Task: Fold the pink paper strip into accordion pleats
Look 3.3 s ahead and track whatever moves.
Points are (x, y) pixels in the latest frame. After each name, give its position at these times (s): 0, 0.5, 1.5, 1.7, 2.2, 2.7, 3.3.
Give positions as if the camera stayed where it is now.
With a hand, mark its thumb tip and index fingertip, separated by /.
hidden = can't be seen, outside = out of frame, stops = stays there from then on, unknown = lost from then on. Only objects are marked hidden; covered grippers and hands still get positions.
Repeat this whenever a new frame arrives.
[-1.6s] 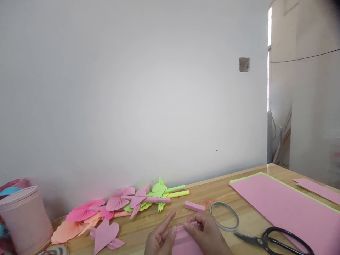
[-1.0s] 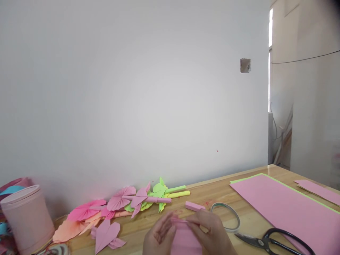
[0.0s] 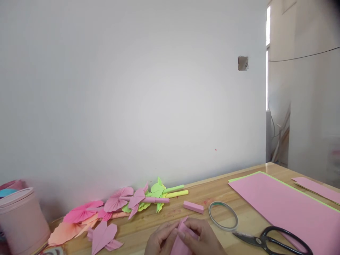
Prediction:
left hand: (180, 229)/(185, 221) (182, 230)/(188, 220) (181, 234)/(184, 218) (180, 232)/(184, 214) (180, 231)/(183, 221) (180, 232)/(185, 227) (177, 229)/(181, 225)
right hand: (181, 229)/(179, 239) (181, 228)/(182, 231) (185, 219)/(184, 224) (184, 220)/(182, 223) (182, 226)/(181, 230) (181, 225)/(182, 230) (185, 223)/(186, 227)

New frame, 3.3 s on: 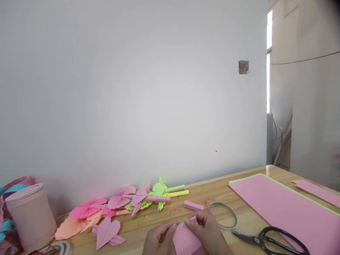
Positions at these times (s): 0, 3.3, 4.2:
left hand: (178, 225)/(182, 223) (179, 226)/(182, 218) (184, 230)/(187, 245)
right hand: (186, 220)/(186, 225) (182, 231)/(186, 237) (184, 229)/(182, 222)

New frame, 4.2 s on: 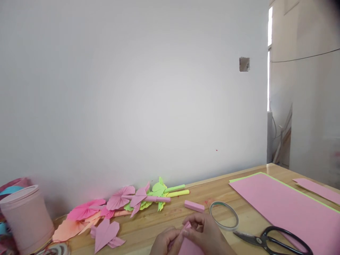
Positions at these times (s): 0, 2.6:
left hand: (185, 231)/(188, 246) (180, 229)/(178, 223)

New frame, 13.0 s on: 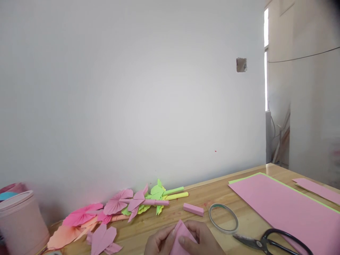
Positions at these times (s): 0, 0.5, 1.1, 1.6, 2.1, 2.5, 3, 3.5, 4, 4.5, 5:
pink paper strip with pleats: (180, 239) (184, 243) (185, 247) (181, 248) (183, 250) (182, 250) (182, 248) (181, 247) (182, 249) (182, 246) (181, 251)
right hand: (179, 239)/(174, 240) (182, 229)/(181, 236) (183, 230)/(185, 234) (182, 233)/(182, 228) (185, 234)/(185, 227) (184, 234)/(186, 232) (182, 231)/(184, 226) (182, 229)/(185, 219) (182, 230)/(184, 219) (187, 220)/(184, 215) (181, 235)/(181, 233)

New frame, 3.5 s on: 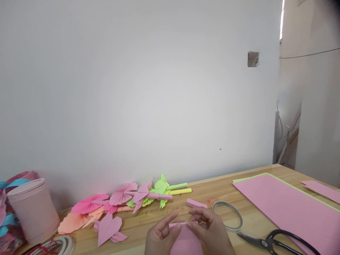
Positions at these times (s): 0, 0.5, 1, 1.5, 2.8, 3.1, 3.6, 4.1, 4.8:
pink paper strip with pleats: (185, 240) (187, 242) (186, 239) (185, 243) (191, 238) (191, 239) (180, 235) (186, 241) (185, 240)
left hand: (181, 223)/(177, 214) (183, 226)/(179, 216) (182, 225)/(179, 221) (185, 228)/(184, 226) (180, 227)/(180, 212) (181, 228)/(182, 217) (174, 214)/(179, 221) (185, 226)/(185, 215) (186, 225)/(191, 215)
right hand: (187, 223)/(189, 213) (187, 224)/(188, 213) (192, 215)/(189, 209) (186, 228)/(186, 227) (191, 218)/(193, 206) (190, 220)/(190, 209) (188, 241)/(178, 226) (184, 231)/(187, 238) (186, 227)/(184, 213)

